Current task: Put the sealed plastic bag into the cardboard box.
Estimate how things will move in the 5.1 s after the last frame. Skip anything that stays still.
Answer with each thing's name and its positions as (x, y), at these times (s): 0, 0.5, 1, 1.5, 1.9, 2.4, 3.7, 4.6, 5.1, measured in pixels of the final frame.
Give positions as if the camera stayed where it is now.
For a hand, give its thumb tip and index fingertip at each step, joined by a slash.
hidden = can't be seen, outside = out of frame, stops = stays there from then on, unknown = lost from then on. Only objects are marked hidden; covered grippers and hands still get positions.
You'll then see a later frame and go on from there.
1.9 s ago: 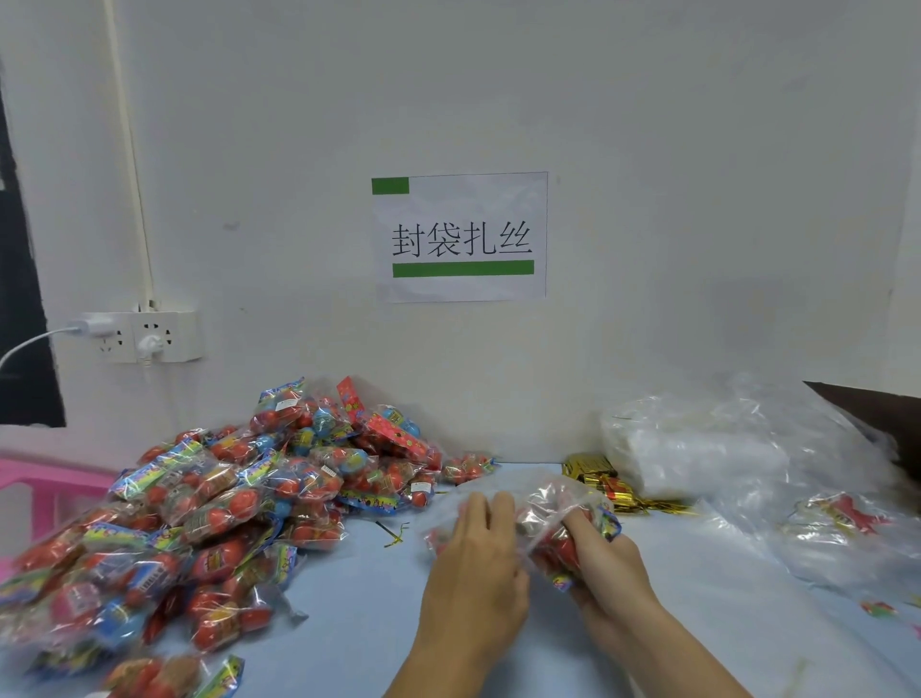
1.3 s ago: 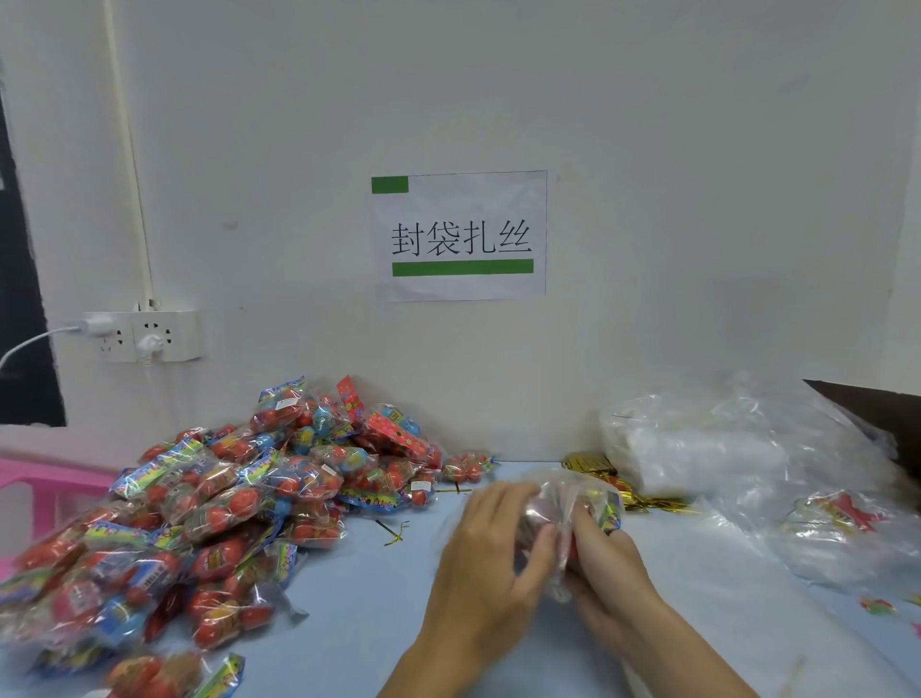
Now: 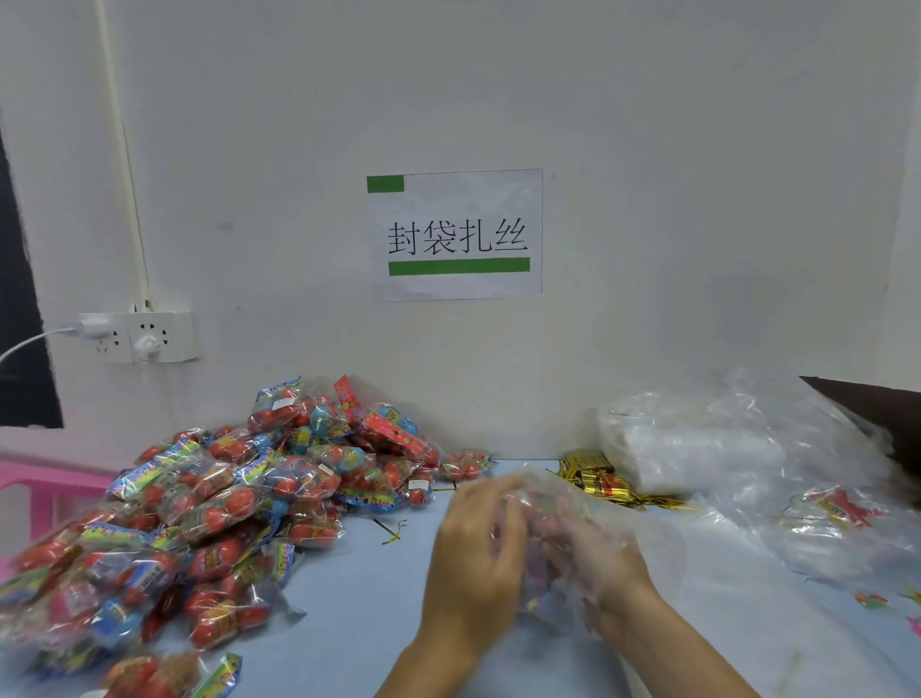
clear plastic bag of toy packets: (544, 550) (549, 553) (491, 535) (483, 544) (486, 555) (493, 556) (513, 563) (521, 565) (498, 553)
packet of red and blue toy eggs: (550, 544) (557, 542) (505, 531) (503, 546) (511, 563) (514, 571) (534, 545) hidden hidden
left hand: (515, 494)/(538, 478) (492, 556)/(501, 570) (414, 537)/(412, 552) (393, 536)/(390, 545) (414, 514)/(411, 477) (458, 498)/(451, 485) (501, 518)/(502, 488) (526, 500)/(536, 500) (474, 472)/(485, 481)
right hand: (541, 504)/(529, 527) (567, 509)/(563, 534) (589, 500)/(567, 525) (569, 546)/(574, 520) (561, 559)/(561, 568) (541, 567)/(539, 600) (517, 545)/(524, 525) (514, 528)/(498, 536) (527, 508)/(487, 492)

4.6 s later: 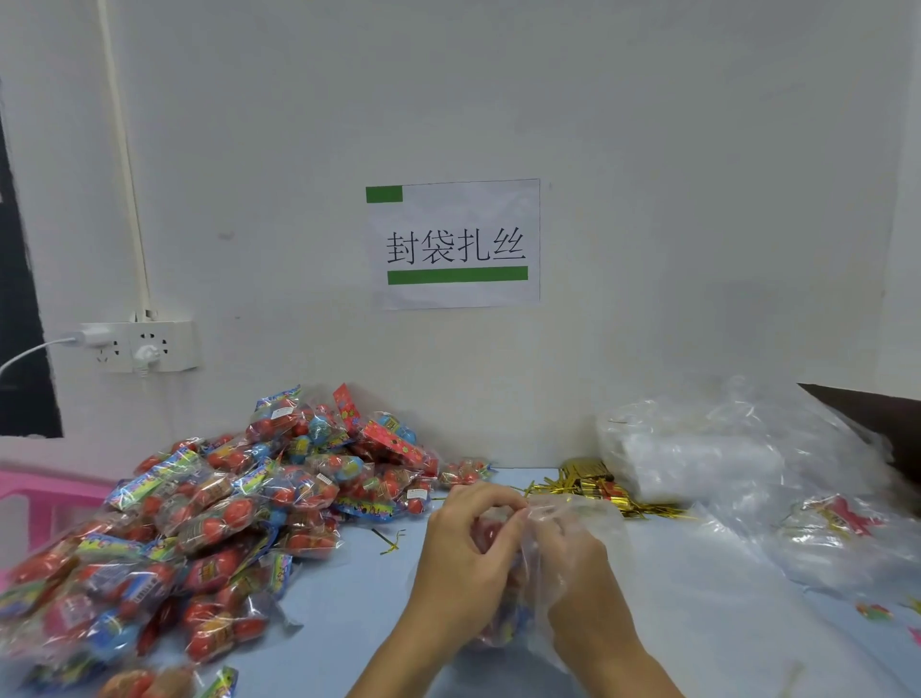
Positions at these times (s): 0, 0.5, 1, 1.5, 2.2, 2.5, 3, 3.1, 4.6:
clear plastic bag of toy packets: (518, 576) (495, 564) (458, 546) (508, 555) (520, 542) (510, 546) (525, 548) (525, 552) (519, 559)
left hand: (523, 510)/(533, 511) (471, 482)/(482, 492) (398, 467)/(407, 475) (414, 460)/(420, 475) (443, 467)/(446, 485) (436, 469)/(438, 489) (460, 513)/(458, 501) (469, 540)/(469, 527) (458, 537)/(459, 549)
right hand: (512, 539)/(496, 546) (524, 519)/(483, 503) (504, 642)/(493, 633) (562, 494)/(555, 536) (598, 475)/(585, 469) (550, 501)/(555, 480) (577, 509)/(573, 507) (577, 507)/(572, 506) (549, 472)/(552, 492)

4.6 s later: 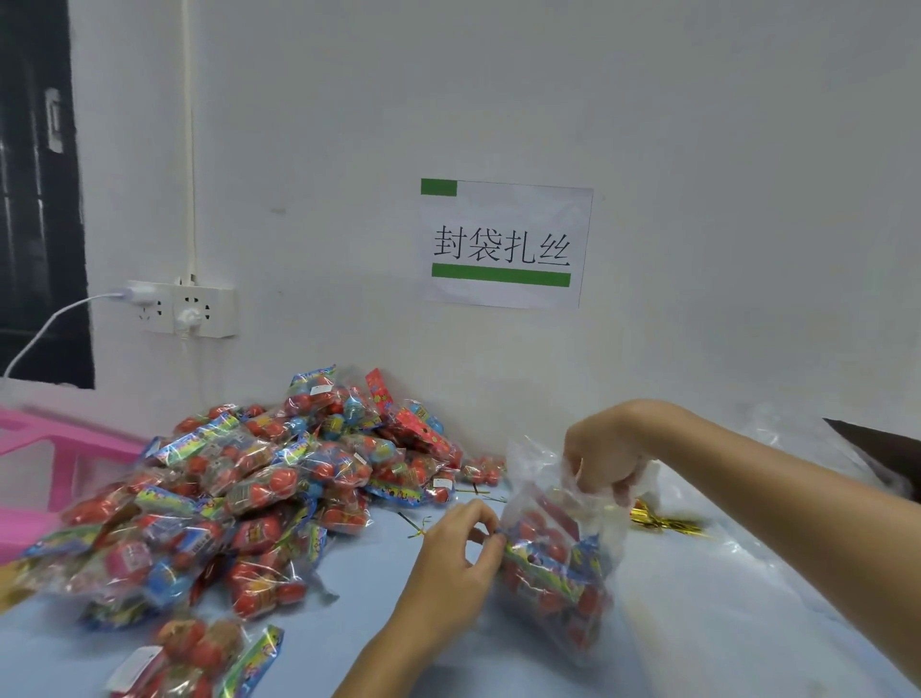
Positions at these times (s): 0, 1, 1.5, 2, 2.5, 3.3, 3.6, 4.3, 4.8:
clear plastic bag of toy packets: (558, 556) (561, 559) (552, 547) (556, 551) (556, 555) (552, 563) (541, 556) (536, 559) (539, 565)
left hand: (500, 529)/(501, 540) (506, 531)/(500, 546) (501, 524)/(507, 538) (501, 523)/(509, 537) (502, 523)/(508, 538) (495, 518)/(499, 536) (490, 509)/(489, 520) (545, 565)/(511, 506) (549, 582)/(500, 514)
right hand: (593, 476)/(593, 495) (588, 491)/(595, 497) (566, 465)/(572, 469) (559, 457)/(556, 458) (555, 480)/(544, 467) (562, 508)/(569, 514) (567, 460)/(568, 471) (562, 488)/(579, 502) (571, 516)/(588, 525)

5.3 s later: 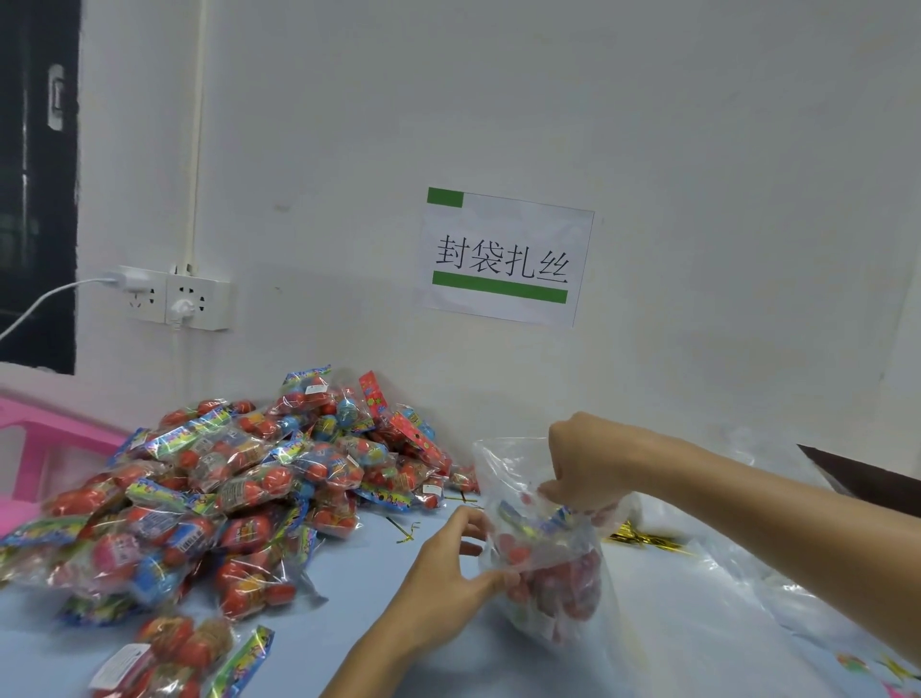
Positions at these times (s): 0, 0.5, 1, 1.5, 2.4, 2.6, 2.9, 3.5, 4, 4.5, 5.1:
clear plastic bag of toy packets: (547, 558) (565, 565) (565, 567) (564, 573) (563, 567) (563, 576) (561, 580) (569, 562) (562, 529) (548, 539) (541, 544)
packet of red and blue toy eggs: (567, 558) (584, 546) (582, 471) (582, 483) (576, 530) (582, 550) (583, 567) hidden hidden hidden hidden
left hand: (522, 569)/(500, 531) (544, 584)/(525, 542) (554, 585)/(524, 534) (553, 584)/(525, 539) (551, 587)/(524, 539) (552, 590)/(522, 539) (543, 572)/(521, 541) (589, 490)/(546, 488) (508, 406)/(515, 428) (496, 413)/(492, 422) (550, 625)/(512, 524)
right hand: (543, 478)/(585, 485) (569, 475)/(587, 502) (588, 418)/(569, 427) (579, 448)/(583, 428) (590, 475)/(583, 481) (593, 497)/(592, 500) (588, 508)/(594, 528) (639, 496)/(643, 513) (653, 422)/(652, 440) (634, 417)/(629, 436) (567, 453)/(560, 467)

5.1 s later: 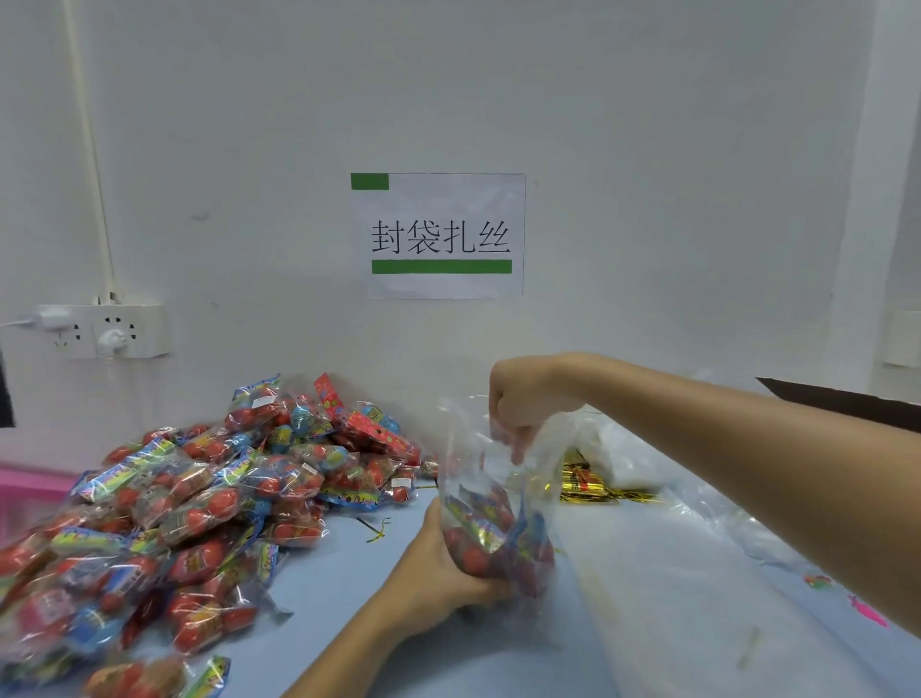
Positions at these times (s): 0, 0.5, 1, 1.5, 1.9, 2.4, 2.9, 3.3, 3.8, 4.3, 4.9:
clear plastic bag of toy packets: (499, 521) (512, 533) (512, 535) (507, 546) (513, 540) (507, 538) (506, 539) (508, 537) (511, 529) (496, 516) (499, 512)
left hand: (515, 600)/(474, 506) (518, 583)/(483, 517) (507, 587)/(478, 504) (500, 617)/(476, 514) (524, 614)/(441, 493) (484, 614)/(468, 539) (483, 608)/(471, 535) (461, 573)/(474, 540) (463, 556)/(462, 524) (453, 543)/(430, 546) (449, 544)/(453, 556)
right hand: (514, 427)/(510, 441) (508, 476)/(509, 478) (539, 486)/(525, 517) (516, 507)/(517, 522) (519, 495)/(512, 520) (508, 466)/(518, 482) (494, 453)/(484, 445) (504, 461)/(499, 476) (623, 459)/(598, 453) (549, 540)/(547, 517) (550, 534)/(547, 544)

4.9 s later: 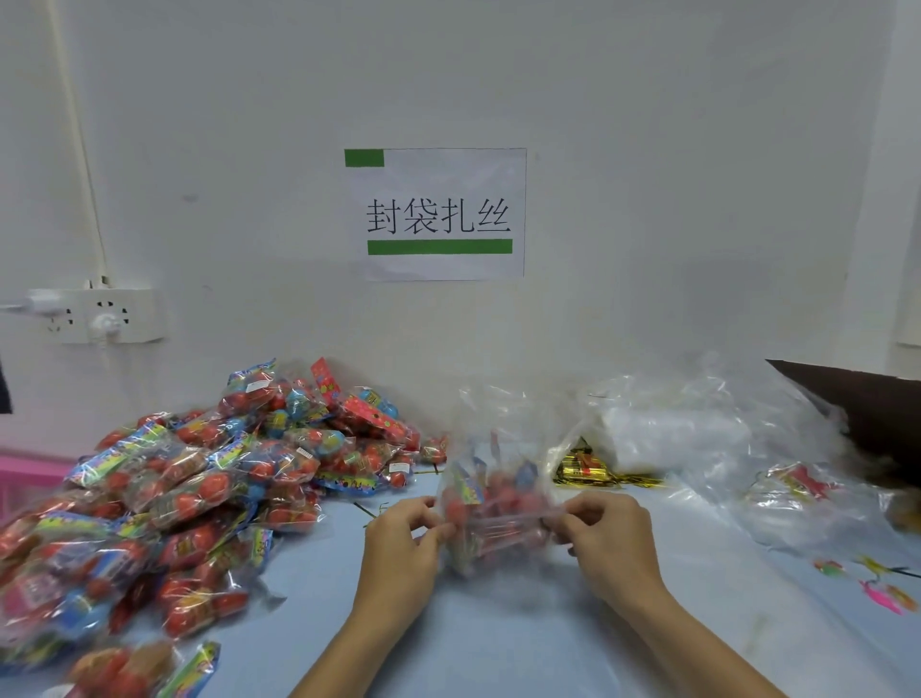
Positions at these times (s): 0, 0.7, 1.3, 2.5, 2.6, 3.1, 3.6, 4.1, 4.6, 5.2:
clear plastic bag of toy packets: (498, 496) (501, 495) (497, 484) (460, 516) (460, 516) (469, 506) (452, 508) (422, 496) (409, 482) (406, 485)
left hand: (446, 529)/(450, 541) (502, 422)/(497, 415) (476, 400)/(462, 374) (371, 494)/(392, 416) (390, 517)/(427, 442) (453, 414)/(468, 423) (482, 414)/(482, 431) (451, 384)/(431, 377) (459, 379)/(438, 372) (452, 374)/(429, 370)
right hand: (550, 518)/(547, 529) (524, 421)/(530, 443) (512, 362)/(527, 368) (555, 418)/(545, 403) (546, 482)/(527, 451) (503, 438)/(498, 452) (466, 432)/(459, 445) (423, 503)/(424, 490) (364, 499)/(377, 486) (365, 502)/(374, 475)

